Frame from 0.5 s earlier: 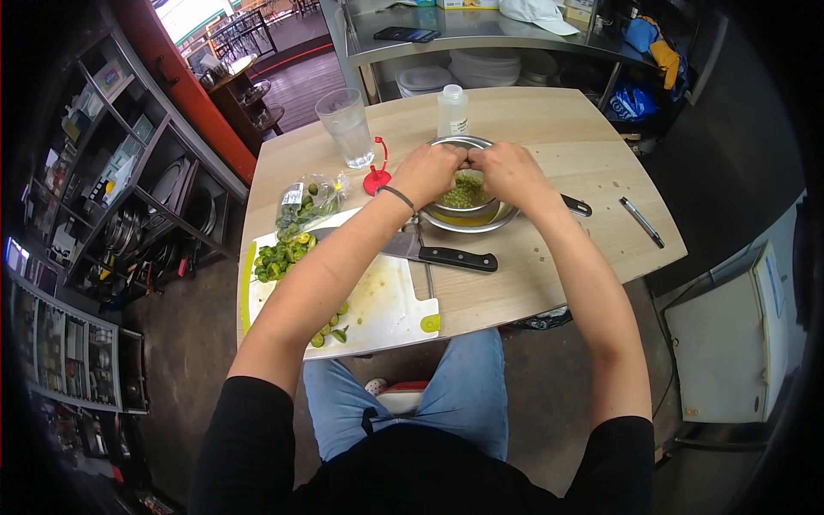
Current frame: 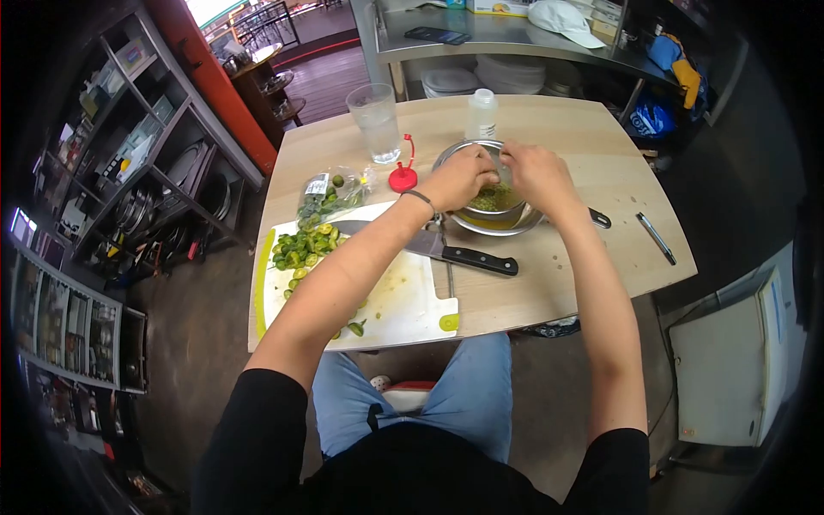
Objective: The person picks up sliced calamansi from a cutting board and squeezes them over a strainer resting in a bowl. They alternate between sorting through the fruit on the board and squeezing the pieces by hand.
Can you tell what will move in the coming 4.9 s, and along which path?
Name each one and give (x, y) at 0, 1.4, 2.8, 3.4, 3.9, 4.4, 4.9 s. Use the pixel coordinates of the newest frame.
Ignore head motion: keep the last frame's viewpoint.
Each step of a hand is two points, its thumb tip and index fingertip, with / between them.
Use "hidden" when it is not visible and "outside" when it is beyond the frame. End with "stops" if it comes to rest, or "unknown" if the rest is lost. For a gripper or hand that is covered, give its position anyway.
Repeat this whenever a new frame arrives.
green calamansi half: hidden (347, 297) (481, 166) (487, 171) (489, 160) (490, 161) hidden
dark green calamansi half: hidden (371, 280) (493, 166) (496, 170) (497, 162) (498, 163) hidden
left hand: (496, 175)/(495, 172) (345, 307)/(349, 291) (484, 168)/(486, 155) (476, 169)/(486, 169) (478, 162)/(483, 163) (474, 164)/(486, 161) (489, 164)/(492, 160)
right hand: (508, 159)/(505, 155) (379, 285)/(372, 273) (504, 169)/(497, 166) (502, 170)/(499, 168) (509, 165)/(501, 161) (508, 164)/(502, 164) (504, 163)/(504, 157)

